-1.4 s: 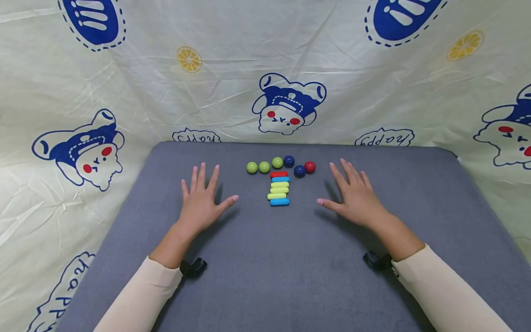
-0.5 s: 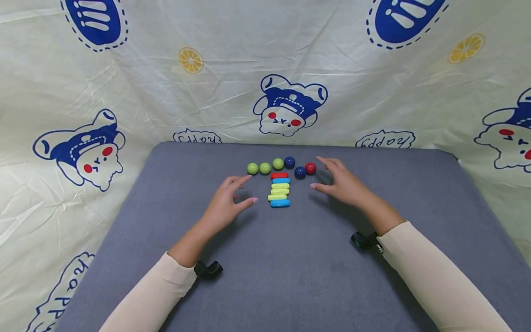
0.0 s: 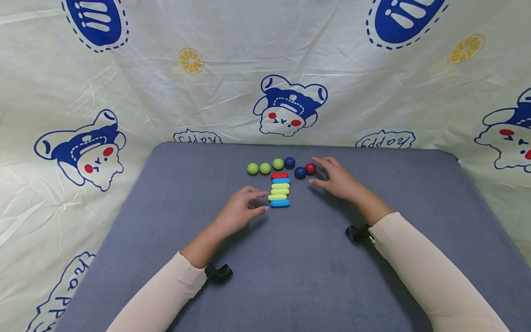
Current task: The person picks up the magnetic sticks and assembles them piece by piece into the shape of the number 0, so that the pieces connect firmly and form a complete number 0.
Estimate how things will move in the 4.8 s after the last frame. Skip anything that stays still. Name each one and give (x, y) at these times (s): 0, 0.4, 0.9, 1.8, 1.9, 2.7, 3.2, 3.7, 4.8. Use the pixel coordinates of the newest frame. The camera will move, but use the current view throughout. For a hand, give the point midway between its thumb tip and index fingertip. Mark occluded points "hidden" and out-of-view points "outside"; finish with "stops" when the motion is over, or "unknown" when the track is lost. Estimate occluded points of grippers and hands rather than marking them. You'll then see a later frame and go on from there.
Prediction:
red magnetic ball: (310, 169) (311, 168) (312, 170) (314, 189) (313, 191) (304, 205) stops
left hand: (279, 201) (284, 205) (285, 205) (287, 209) (287, 208) (287, 210) (288, 209) (288, 209) (264, 179)
right hand: (320, 169) (318, 169) (322, 170) (323, 188) (322, 190) (313, 204) (309, 206) stops

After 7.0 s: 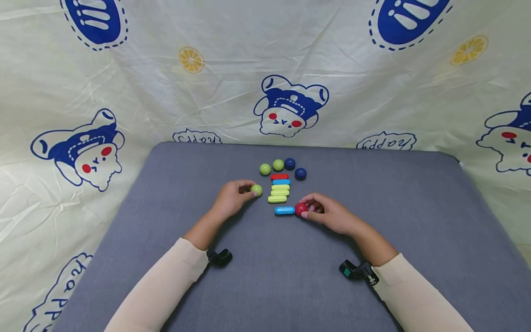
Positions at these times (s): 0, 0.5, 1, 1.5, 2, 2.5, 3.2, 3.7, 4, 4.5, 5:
green magnetic ball: (256, 190) (260, 203) (267, 210) stops
yellow magnetic stick: (277, 199) (277, 199) (277, 199) (277, 199) (277, 199) (277, 199) (277, 199) (273, 199) (266, 197) (255, 194) (252, 204)
left hand: (266, 188) (270, 202) (277, 209) (278, 208) (276, 201) (278, 197) (280, 198) (275, 197) (270, 194) (264, 188) (264, 194)

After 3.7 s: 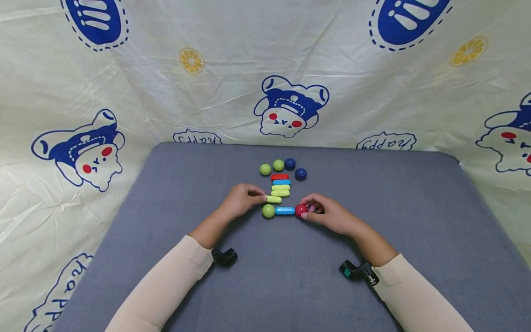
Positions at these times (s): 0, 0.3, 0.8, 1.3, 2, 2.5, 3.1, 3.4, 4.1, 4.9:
yellow magnetic stick: (273, 199) (267, 197) (256, 194) (253, 205) (258, 216) (261, 223) (268, 224) stops
left hand: (276, 197) (270, 194) (264, 188) (265, 194) (270, 207) (275, 208) (280, 206) stops

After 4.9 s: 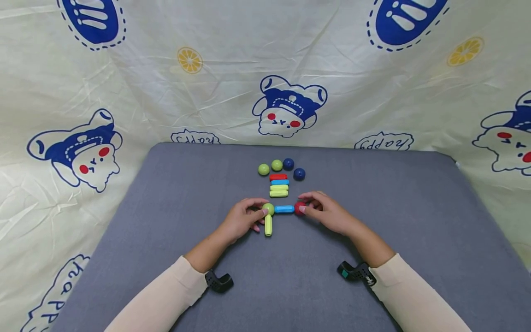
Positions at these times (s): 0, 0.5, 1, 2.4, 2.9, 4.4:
dark blue magnetic ball: (300, 174) (300, 174) (300, 174) (299, 174) (300, 175) (297, 201)
right hand: (308, 202) (304, 196) (295, 193) (307, 170) (308, 174) (303, 200)

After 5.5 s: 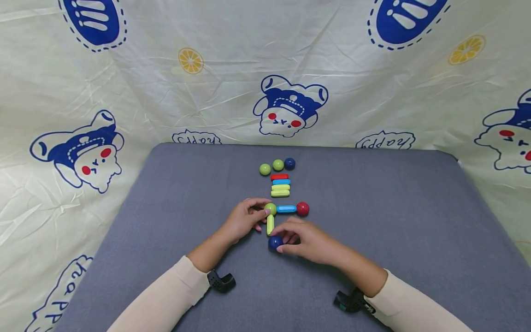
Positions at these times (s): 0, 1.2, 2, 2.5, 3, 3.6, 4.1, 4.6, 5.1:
yellow magnetic stick: (280, 194) (280, 194) (280, 194) (280, 194) (280, 194) (280, 194) (280, 194) (280, 194) (263, 193)
left hand: (280, 206) (281, 207) (281, 207) (281, 207) (281, 207) (279, 196) (284, 193) (284, 195) (269, 192)
right hand: (283, 242) (278, 241) (281, 235) (296, 212) (305, 206) stops

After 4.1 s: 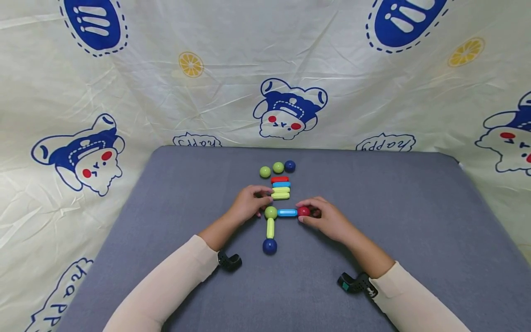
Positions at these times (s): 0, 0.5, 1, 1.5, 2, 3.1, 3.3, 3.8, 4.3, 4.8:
red magnetic ball: (304, 212) (304, 212) (304, 212) (305, 209) (304, 203) stops
light blue magnetic stick: (287, 213) (287, 213) (287, 213) (289, 210) (288, 203) stops
green magnetic ball: (270, 213) (270, 213) (270, 213) (272, 209) (272, 203) stops
yellow magnetic stick: (270, 229) (270, 229) (270, 229) (272, 224) (271, 218) stops
dark blue magnetic ball: (270, 246) (270, 246) (270, 246) (271, 242) (270, 235) stops
yellow magnetic stick: (280, 196) (280, 196) (263, 196) (253, 205) (252, 223) (267, 249) stops
left hand: (283, 196) (284, 197) (269, 194) (261, 195) (264, 212) (280, 231) (280, 231) (280, 230) (281, 230) (274, 221)
right hand: (306, 211) (306, 211) (306, 211) (307, 209) (308, 203) stops

